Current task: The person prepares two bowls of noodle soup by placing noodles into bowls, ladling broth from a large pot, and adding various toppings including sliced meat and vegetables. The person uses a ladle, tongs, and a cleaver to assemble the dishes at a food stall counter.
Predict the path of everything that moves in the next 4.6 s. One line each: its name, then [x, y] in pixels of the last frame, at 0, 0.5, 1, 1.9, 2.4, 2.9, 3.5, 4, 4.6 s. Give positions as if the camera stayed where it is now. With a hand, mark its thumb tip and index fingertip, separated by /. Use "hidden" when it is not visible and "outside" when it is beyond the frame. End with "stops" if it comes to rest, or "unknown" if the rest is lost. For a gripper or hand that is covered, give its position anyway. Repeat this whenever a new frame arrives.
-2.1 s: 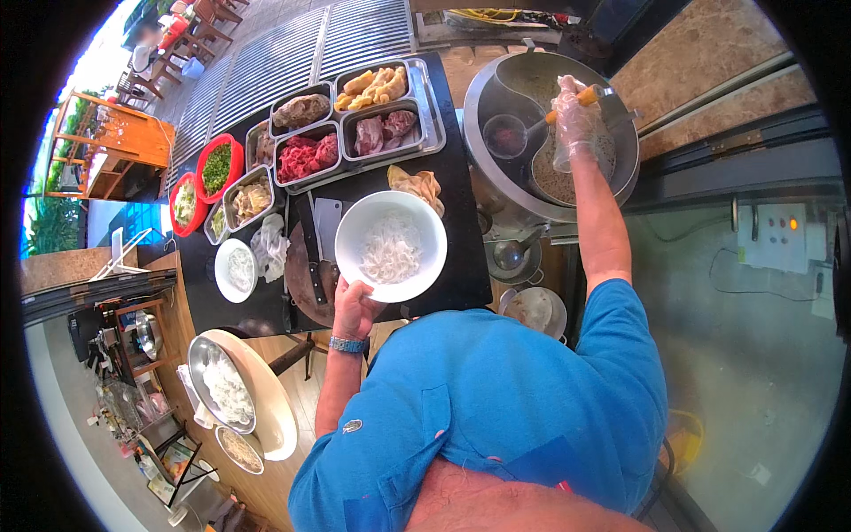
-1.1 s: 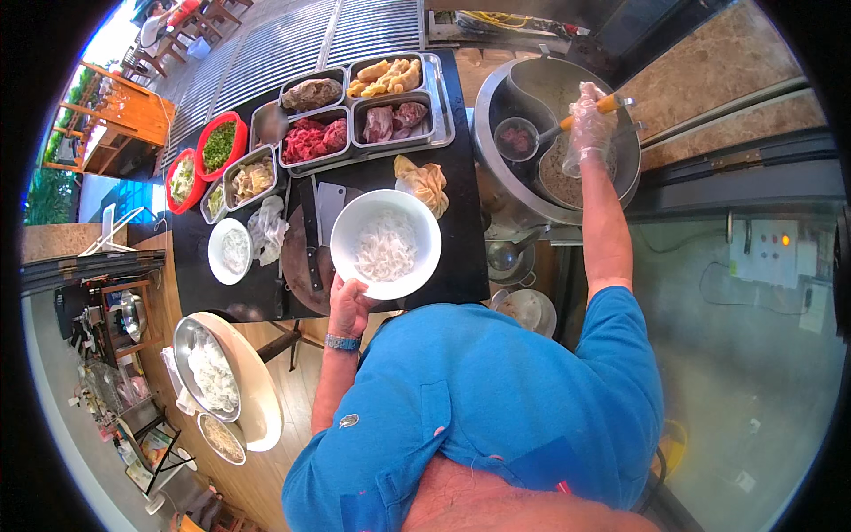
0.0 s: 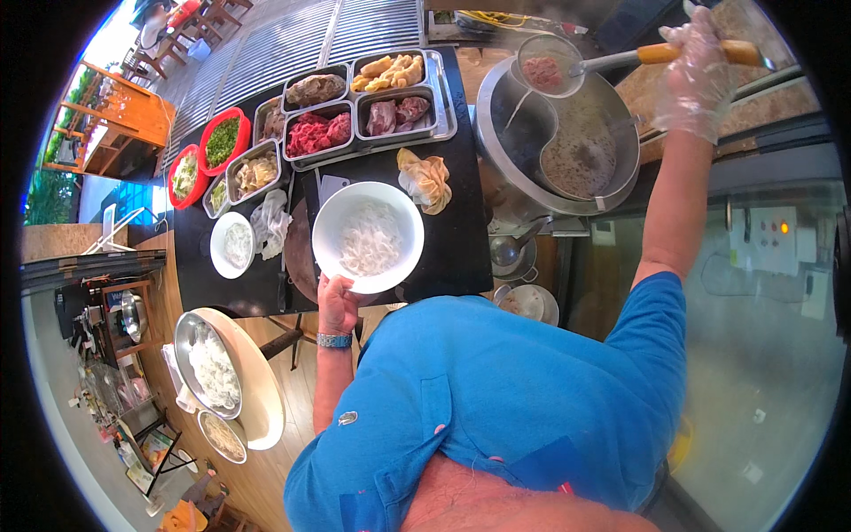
white bowl of noodles: [368, 237] [364, 252] [359, 212] [321, 217] [362, 258] [353, 242] [362, 253] stops
wooden-handled mesh strainer: [612, 61] [558, 127] [424, 140] [247, 305] [591, 217] [608, 235] [401, 320] [266, 381] [274, 325]
portion of pink rare beef slices: [541, 72] [492, 151] [284, 256] [267, 289] [338, 275] [344, 245] [316, 370] hidden hidden
left hand: [348, 281]/[341, 259] [345, 292]/[338, 269] [339, 251]/[340, 235] [305, 261]/[302, 246] [341, 285]/[341, 277] [328, 262]/[330, 251] [423, 251]/[415, 227] [324, 253]/[325, 247] [350, 271]/[350, 267]
right hand: [699, 15]/[686, 16] [602, 80]/[600, 83] [576, 141]/[578, 143] [387, 401]/[385, 396] [750, 224]/[735, 211] [650, 194]/[646, 192] [533, 331]/[488, 286] [328, 418]/[331, 376] [308, 339]/[308, 326]

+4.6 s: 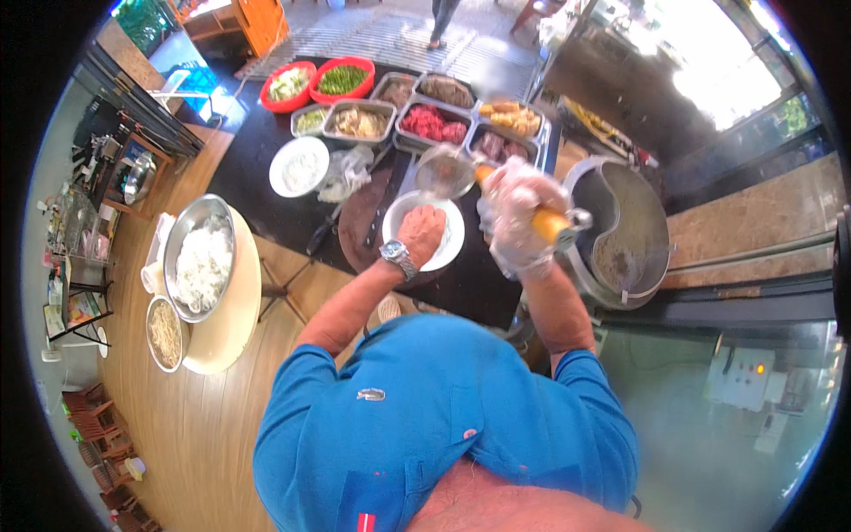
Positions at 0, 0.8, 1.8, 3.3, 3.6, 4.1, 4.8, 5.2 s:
wooden-handled mesh strainer: [476, 170] [630, 268] [640, 281] [641, 289] [640, 288] [640, 288] [641, 291] [643, 296]
portion of pink rare beef slices: hidden [445, 189] [446, 188] [434, 211] [429, 209] stops
left hand: [436, 222]/[435, 219] [426, 192]/[425, 190] [428, 185]/[428, 184] [434, 204]/[434, 201] [418, 203]/[422, 195] stops
right hand: [509, 193]/[504, 189] [729, 306]/[708, 317] [725, 305]/[704, 314] [725, 315]/[706, 322] stops

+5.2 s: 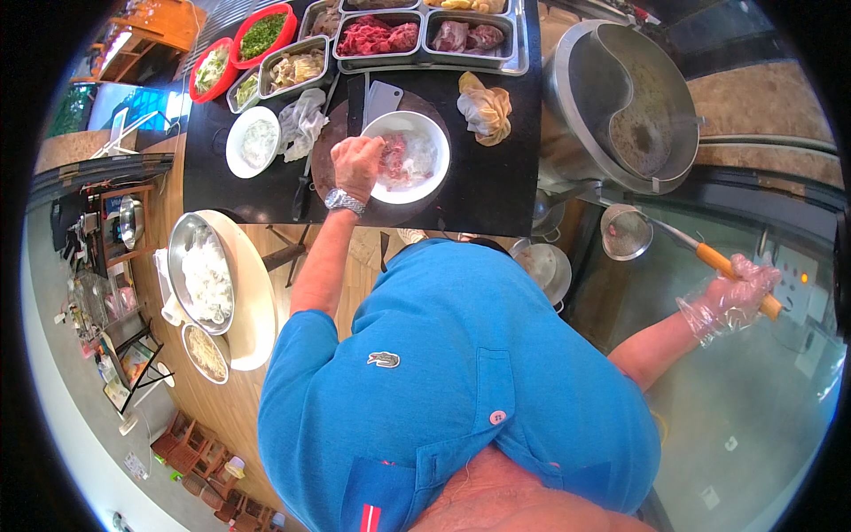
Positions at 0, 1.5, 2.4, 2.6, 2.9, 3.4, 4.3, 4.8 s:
white bowl of noodles: [404, 157] [409, 151] [229, 155] [201, 154] [202, 145] [209, 137] stops
wooden-handled mesh strainer: [675, 233] [635, 200] [643, 200] [643, 200] [643, 200] hidden hidden hidden
portion of pink rare beef slices: [391, 160] [400, 150] [222, 160] [195, 159] [198, 150] [206, 142] stops
left hand: [381, 152]/[381, 146] [395, 189]/[400, 183] [236, 192]/[239, 184] [209, 180]/[211, 176] [208, 166]/[212, 162] [214, 158]/[218, 154] [214, 159]/[220, 158] [216, 161]/[222, 162]
right hand: [773, 267]/[754, 267] [667, 178]/[663, 178] [443, 129]/[454, 132] [337, 79]/[352, 78] [287, 36]/[296, 33] [294, 20]/[296, 22] [311, 28]/[316, 22] [311, 26]/[314, 21]

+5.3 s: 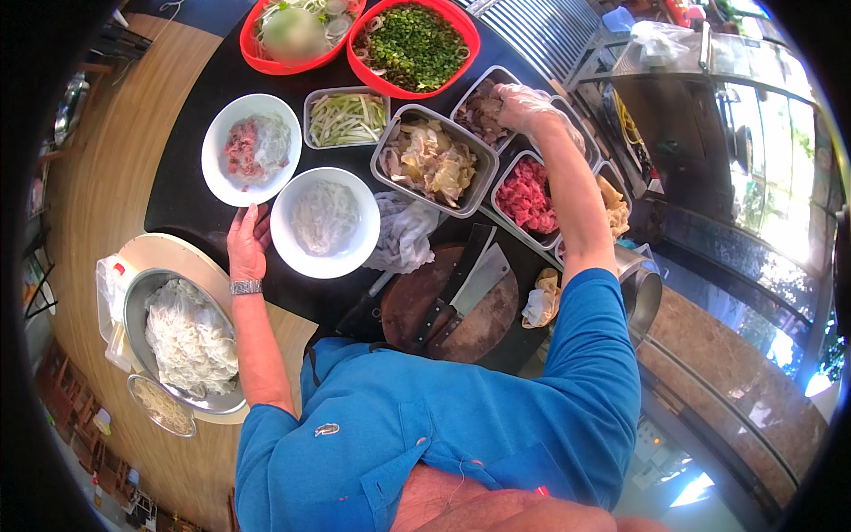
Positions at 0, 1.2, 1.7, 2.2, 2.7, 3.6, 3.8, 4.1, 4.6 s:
right hand: [504, 114]/[496, 96] [497, 89]/[494, 80] [512, 110]/[498, 101] [514, 111]/[507, 107] [510, 115]/[504, 112] [505, 97]/[505, 87] [515, 90]/[518, 87] [506, 91]/[520, 100] [519, 94]/[522, 94]

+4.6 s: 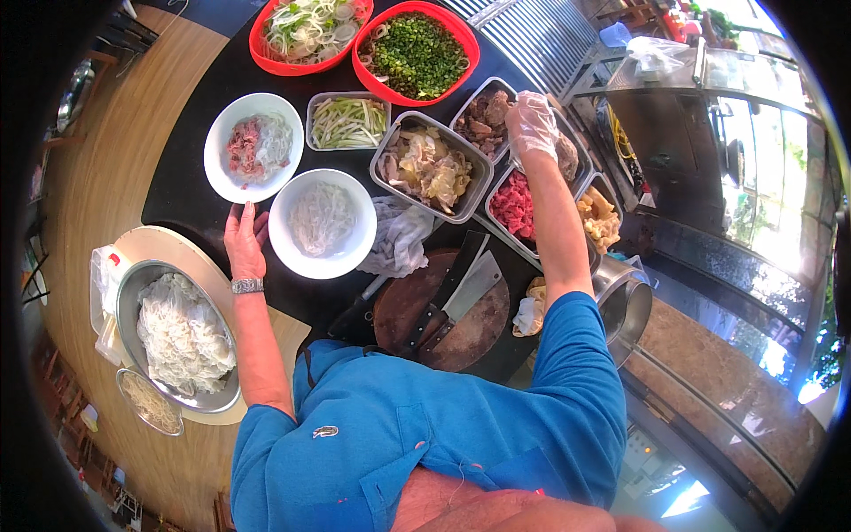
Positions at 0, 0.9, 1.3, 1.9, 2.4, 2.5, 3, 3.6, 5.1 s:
handful of brown cooked beef slices: [504, 109] [507, 101] [497, 119] [287, 147] [301, 131] [301, 130] [324, 132] [302, 128] [291, 127]
left hand: [249, 203]/[245, 196] [245, 199]/[213, 199] [295, 203]/[271, 176] [255, 177]/[256, 156] [243, 146]/[247, 140] [244, 141]/[248, 134] [264, 131]/[272, 121] [235, 147]/[234, 138] [274, 150]/[274, 136]
right hand: [517, 104]/[520, 104] [505, 109]/[506, 109] [488, 119]/[478, 117] [268, 173]/[263, 158] [275, 145]/[279, 133] [276, 144]/[280, 131] [295, 147]/[297, 136] [278, 141]/[281, 127] [276, 145]/[272, 133]

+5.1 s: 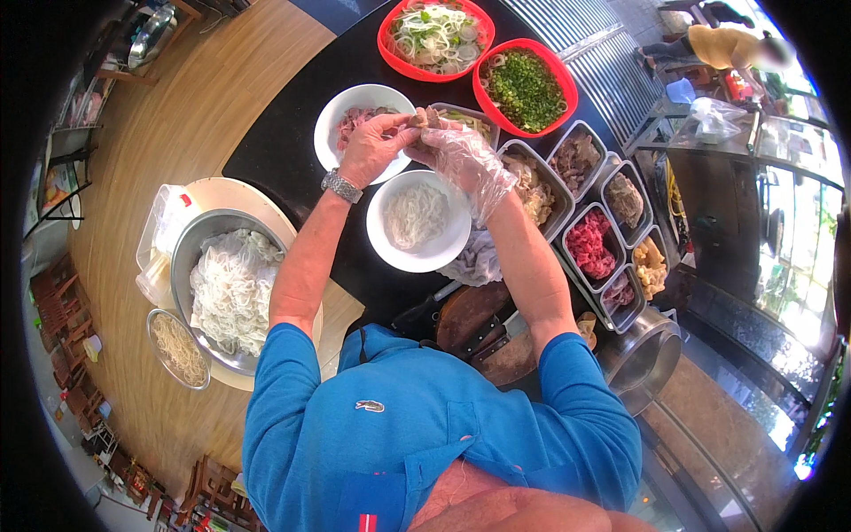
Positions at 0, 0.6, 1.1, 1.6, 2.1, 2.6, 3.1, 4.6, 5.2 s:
handful of brown cooked beef slices: [420, 120] [376, 118] [394, 127] stops
large chunk of cooked beef: [625, 198] [625, 198] [625, 198] [625, 198] [625, 198] [625, 198] [625, 198] [631, 191] [677, 201]
left hand: [417, 134]/[414, 122] [371, 121]/[379, 114] [390, 138]/[389, 126] [334, 148]/[329, 144] [350, 147]/[346, 143] [352, 136]/[359, 122] [355, 128]/[360, 95] [483, 350]/[497, 328] [508, 358]/[520, 338]
right hand: [425, 130]/[419, 119] [434, 130]/[430, 130] [438, 145]/[437, 145] [456, 148]/[452, 147] [462, 153]/[461, 154] [468, 153]/[465, 157] [542, 141]/[538, 145] [657, 212]/[654, 198] [693, 231]/[698, 214]

